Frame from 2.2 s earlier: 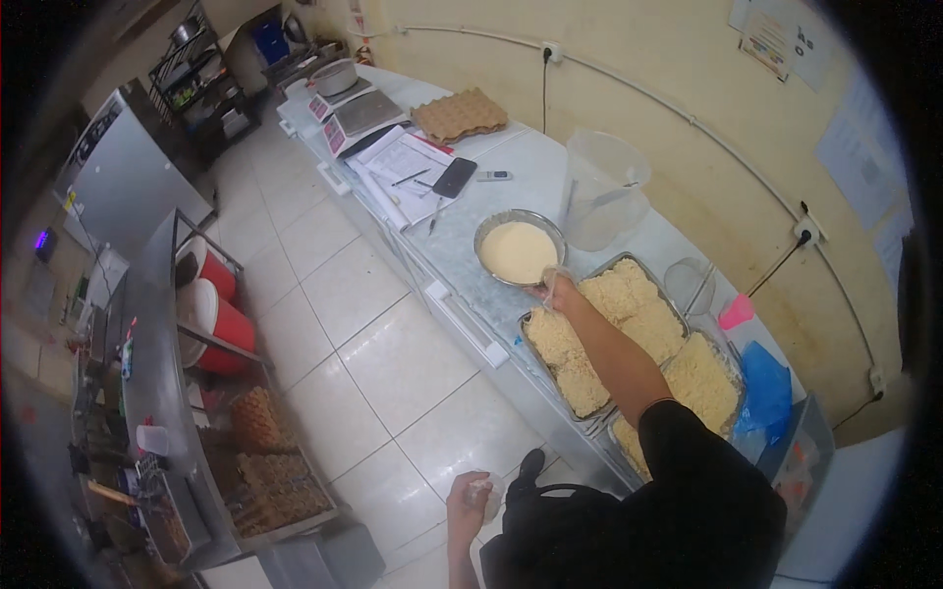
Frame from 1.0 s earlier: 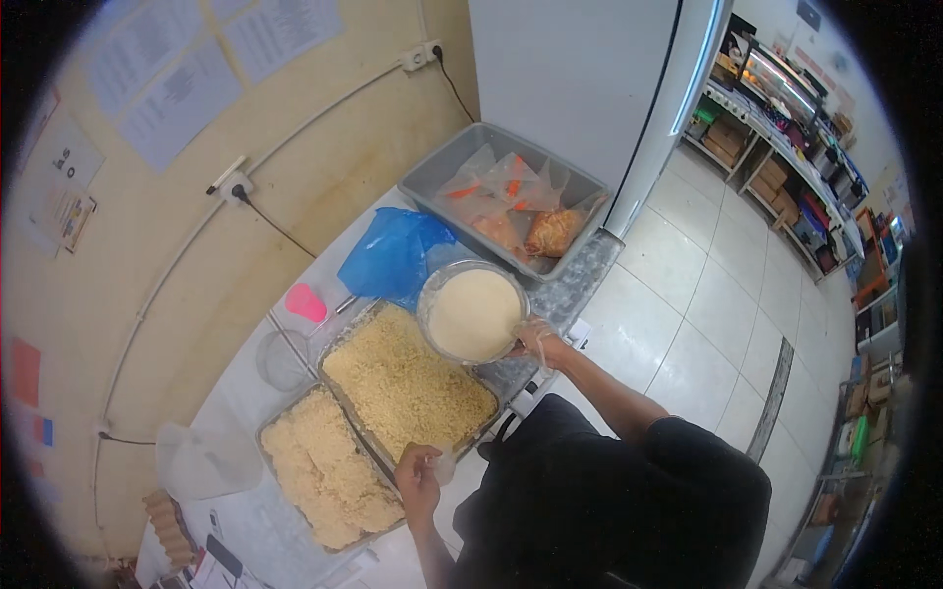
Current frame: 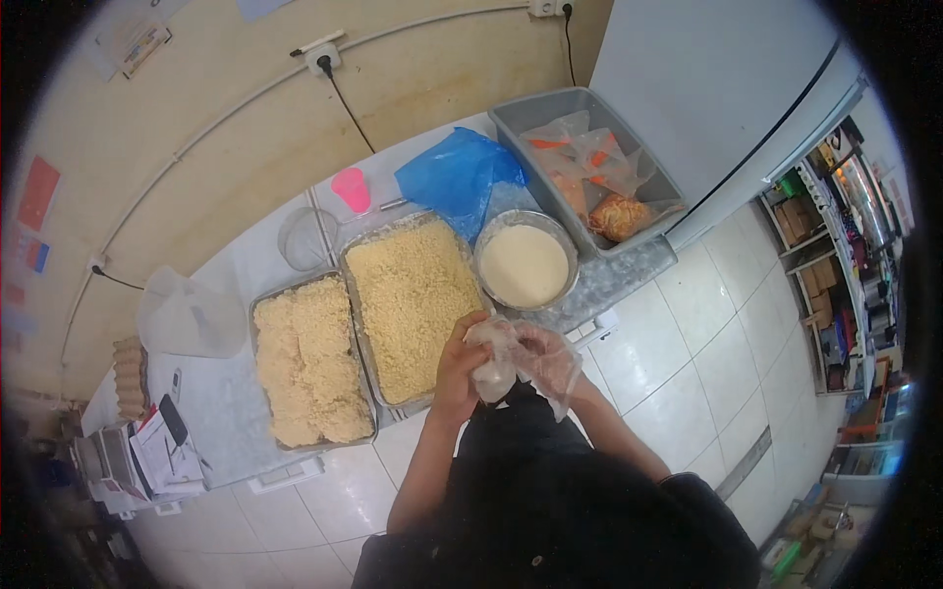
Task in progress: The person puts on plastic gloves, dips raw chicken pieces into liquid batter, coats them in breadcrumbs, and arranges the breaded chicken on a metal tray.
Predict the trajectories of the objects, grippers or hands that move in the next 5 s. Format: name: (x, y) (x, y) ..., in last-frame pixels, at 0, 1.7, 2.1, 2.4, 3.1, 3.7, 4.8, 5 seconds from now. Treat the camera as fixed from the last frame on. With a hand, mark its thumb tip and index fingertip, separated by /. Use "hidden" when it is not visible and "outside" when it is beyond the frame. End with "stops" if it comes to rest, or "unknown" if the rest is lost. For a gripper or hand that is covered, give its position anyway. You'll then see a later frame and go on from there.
left hand: (487, 347)/(483, 314) (657, 549)/(657, 563) (660, 554)/(657, 540) (599, 567)/(615, 515) outside/(581, 547) outside/(548, 535) (480, 414)/(461, 373) (525, 359)/(468, 332)
right hand: (512, 340)/(504, 336) (662, 508)/(683, 501) (688, 544)/(699, 533) (642, 583)/(652, 583) outside outside (532, 471)/(528, 466) (563, 423)/(555, 415)

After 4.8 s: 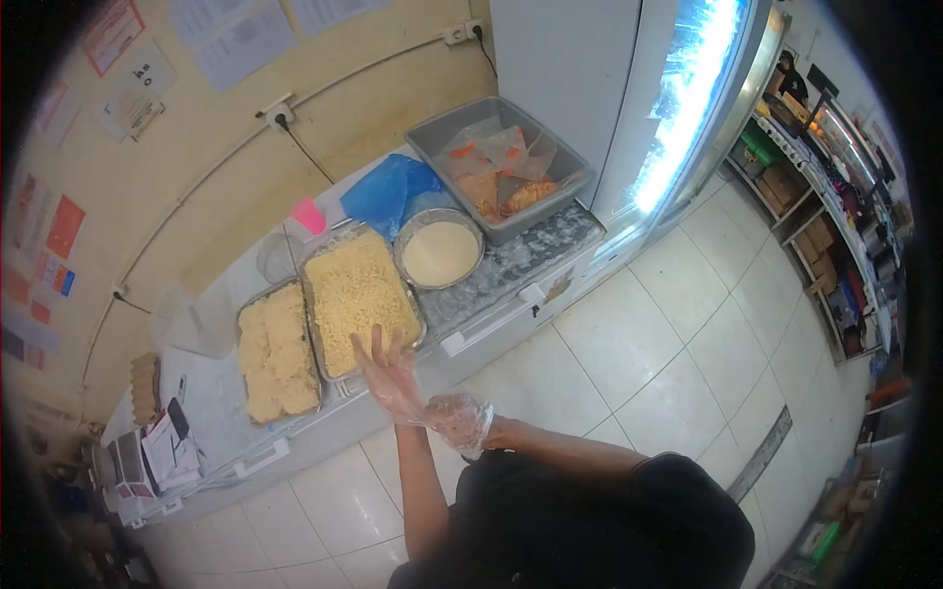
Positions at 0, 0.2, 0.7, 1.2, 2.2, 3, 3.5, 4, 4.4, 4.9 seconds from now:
chicken fillet: (479, 193) (479, 193) (479, 193) (471, 185) (478, 166) (382, 270) (421, 248) (447, 259) (438, 264) (429, 242)
left hand: (360, 357)/(362, 336) (385, 307)/(355, 296) (433, 264)/(418, 257) (431, 275)/(420, 272) (417, 334)/(412, 333) (356, 258)/(358, 259) (380, 280)/(365, 273) (393, 306)/(376, 287) (388, 311)/(384, 302) (359, 286)/(353, 287)
right hand: (437, 429)/(431, 422) (457, 379)/(449, 372) (486, 228)/(481, 224) (482, 198)/(482, 194) (466, 164)/(476, 173) (391, 264)/(395, 256) (434, 235)/(440, 224) (444, 259)/(450, 253) (443, 245)/(450, 236) (436, 222)/(446, 209)

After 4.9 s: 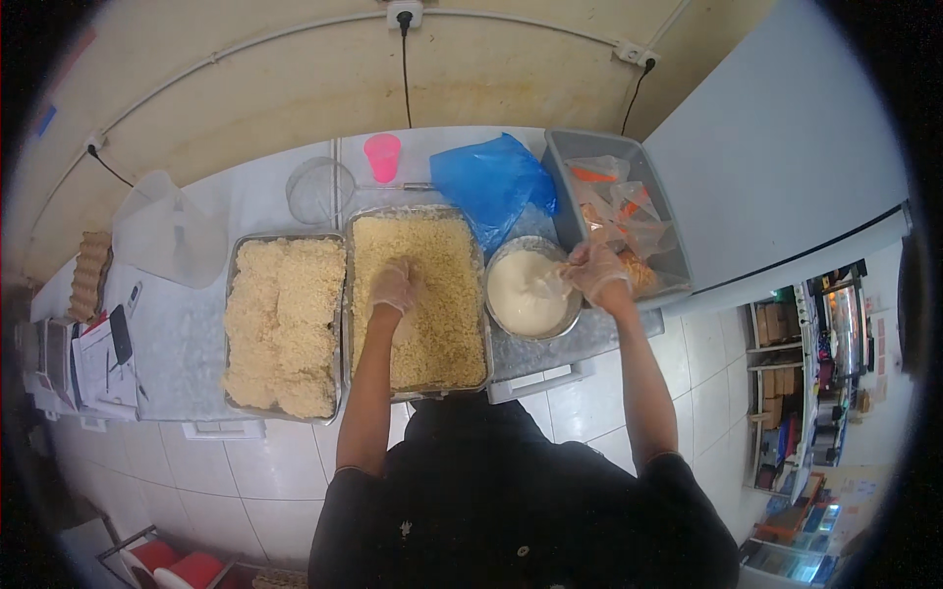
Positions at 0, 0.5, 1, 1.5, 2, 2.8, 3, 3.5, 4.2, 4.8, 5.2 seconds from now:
chicken fillet: (547, 286) (546, 294) (403, 304) (406, 299) (396, 318) (399, 304) (396, 295) (433, 317) (398, 305) (402, 325) (393, 309)
left hand: (421, 272)/(408, 265) (413, 316)/(406, 301) (401, 349)/(376, 320) (414, 344)/(378, 310) (399, 348)/(368, 312) (401, 346)/(369, 321) (410, 339)/(374, 311) (442, 345)/(425, 320) (401, 330)/(398, 325) (418, 352)/(405, 344) (406, 353)/(396, 346)
right hand: (567, 270)/(582, 261) (559, 280)/(575, 272) (435, 335)/(438, 315) (438, 311)/(424, 269) (407, 319)/(402, 308) (423, 291)/(417, 267) (412, 282)/(413, 252) (448, 328)/(444, 296) (415, 271)/(417, 268) (425, 302)/(416, 294) (410, 269)/(410, 254)

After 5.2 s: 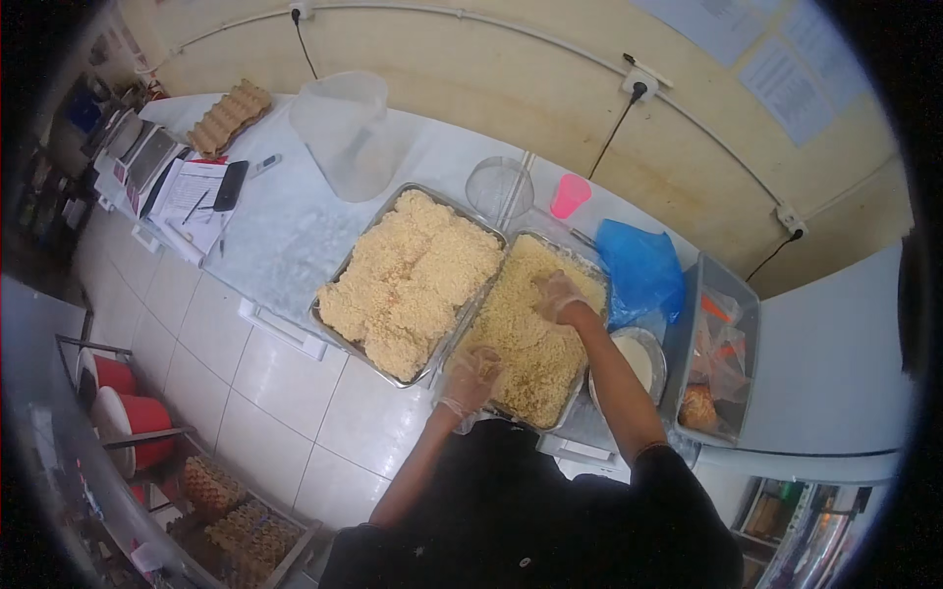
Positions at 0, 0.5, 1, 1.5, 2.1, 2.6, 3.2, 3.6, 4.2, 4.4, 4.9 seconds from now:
chicken fillet: (516, 327) (520, 330) (409, 338) (390, 336) (386, 349) (398, 352) stops
chicken fillet: hidden hidden hidden hidden hidden (706, 357) (672, 327) (698, 346) (706, 389) (716, 398) (687, 377)
left hand: (501, 369)/(495, 359) (483, 373)/(477, 360) (385, 326)/(393, 321) (369, 301)/(347, 290) (325, 296)/(313, 282) (357, 276)/(336, 268) (410, 331)/(384, 309) (538, 372)/(522, 348) (677, 399)/(679, 378) (711, 394)/(709, 384) (652, 375)/(645, 370)
right hand: (537, 300)/(541, 287) (557, 312)/(563, 284) (420, 333)/(424, 325) (393, 332)/(410, 329) (392, 324)/(403, 312) (721, 389)/(718, 385) (675, 331)/(677, 329) (703, 350)/(699, 347) (723, 388)/(720, 377) (729, 399)/(725, 388) (714, 381)/(714, 374)

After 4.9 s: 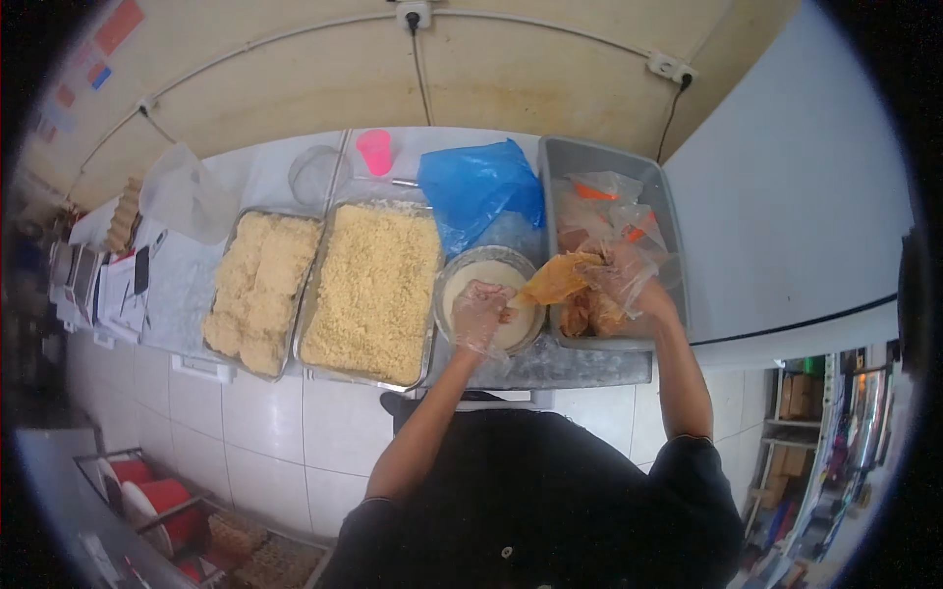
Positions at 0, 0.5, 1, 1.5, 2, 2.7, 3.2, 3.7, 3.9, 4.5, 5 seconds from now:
chicken fillet: (557, 280) (505, 281) (486, 302) (522, 292) (499, 292) (493, 304) (492, 298) (413, 256) (367, 295) (380, 281) (379, 292)
left hand: (508, 291)/(502, 288) (398, 346)/(397, 341) (391, 350)/(389, 340) (398, 345)/(397, 331) (394, 342)/(392, 333) (385, 248)/(374, 237) (418, 278)/(410, 269) (362, 328)/(358, 319) (366, 322)/(340, 289) (378, 309)/(350, 266) (369, 321)/(349, 283)
right hand: (582, 272)/(583, 263) (512, 272)/(523, 266) (486, 309)/(495, 302) (520, 283)/(534, 279) (521, 290)/(530, 281) (502, 299)/(520, 293) (506, 298)/(520, 295) (408, 257)/(426, 248) (387, 312)/(393, 291) (388, 301)/(381, 257) (399, 298)/(402, 280)

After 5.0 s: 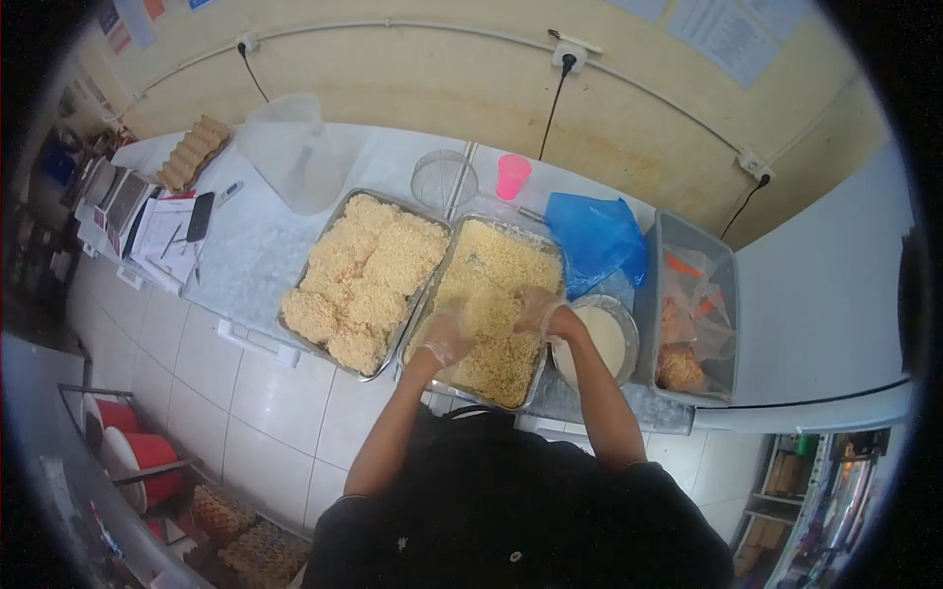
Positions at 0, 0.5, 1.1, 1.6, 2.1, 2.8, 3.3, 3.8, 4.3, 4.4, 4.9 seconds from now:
chicken fillet: (488, 312) (451, 311) (441, 312) (472, 328) (453, 293) (474, 286) (397, 261) (314, 319) (352, 298) stops
left hand: (479, 340)/(462, 298) (433, 344)/(428, 313) (446, 347)/(444, 321) (482, 341)/(477, 316) (451, 310)/(458, 293) (399, 364)/(398, 360) (364, 368)/(363, 360) (322, 362)/(316, 352) (343, 294)/(322, 269) (340, 296)/(318, 271) (363, 406)/(337, 385)
right hand: (513, 324)/(514, 306) (489, 289)/(496, 288) (510, 289)/(514, 264) (505, 347)/(519, 309) (508, 274)/(516, 262) (516, 267)/(519, 250) (472, 244)/(470, 222) (364, 296)/(356, 283) (482, 286)/(491, 280) (479, 245)/(487, 239) (487, 210)/(486, 199)

